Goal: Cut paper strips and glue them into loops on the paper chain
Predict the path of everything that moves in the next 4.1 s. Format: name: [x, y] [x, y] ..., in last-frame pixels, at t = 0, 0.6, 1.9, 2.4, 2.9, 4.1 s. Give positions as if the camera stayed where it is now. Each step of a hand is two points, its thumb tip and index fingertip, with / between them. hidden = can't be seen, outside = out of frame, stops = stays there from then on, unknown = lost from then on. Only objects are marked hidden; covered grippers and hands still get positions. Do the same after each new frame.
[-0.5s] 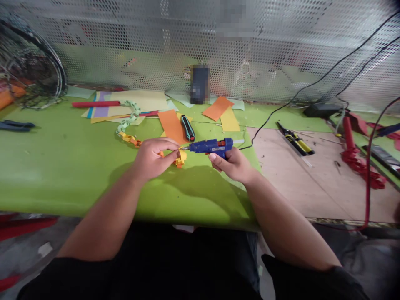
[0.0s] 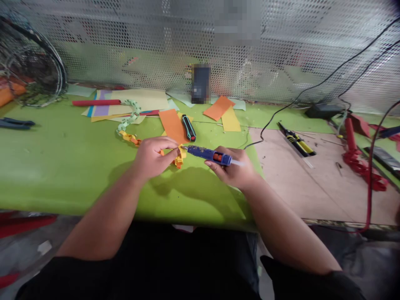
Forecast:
blue hot glue gun: [211, 156] [263, 143] stops
multicolored paper chain: [129, 137] [129, 138] [132, 140] [133, 140] [136, 140] [140, 141]
left hand: [180, 150]/[181, 154] [184, 155]/[185, 155] [192, 162]/[197, 162] [192, 163]/[195, 159] [190, 164]/[196, 166] [188, 164]/[194, 164]
right hand: [206, 163]/[213, 162] [264, 143]/[271, 150] [194, 166]/[196, 162] [198, 162]/[199, 161] [198, 166]/[197, 163] [198, 169]/[196, 163]

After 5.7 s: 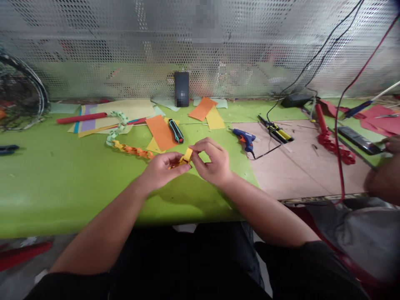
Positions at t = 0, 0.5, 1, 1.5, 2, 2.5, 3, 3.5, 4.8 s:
multicolored paper chain: [126, 149] [125, 148] [123, 149] [126, 150] [120, 149] [118, 145] stops
black smartphone: [182, 89] [182, 89] [182, 89] [182, 89] [182, 89] [180, 84] [182, 84] [149, 127] [156, 132]
left hand: [190, 168]/[189, 163] [187, 160]/[187, 158] [185, 160]/[182, 155] [184, 157]/[182, 158] [179, 154]/[178, 156] [158, 137]/[151, 138] [161, 137]/[155, 130] [130, 118]/[156, 114] [137, 125]/[162, 121]
right hand: [196, 151]/[190, 150] [193, 150]/[193, 155] [186, 152]/[187, 157] [184, 152]/[185, 155] [181, 151]/[181, 154] [174, 97]/[193, 87] [176, 97]/[187, 93] unknown

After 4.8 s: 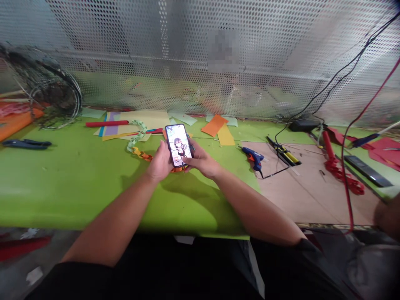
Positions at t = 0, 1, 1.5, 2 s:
black smartphone: [179, 145] [179, 146] [179, 146] [185, 151]
right hand: [181, 161]/[183, 139] [182, 169]/[182, 140] [187, 152]/[185, 141] [193, 144]/[195, 128]

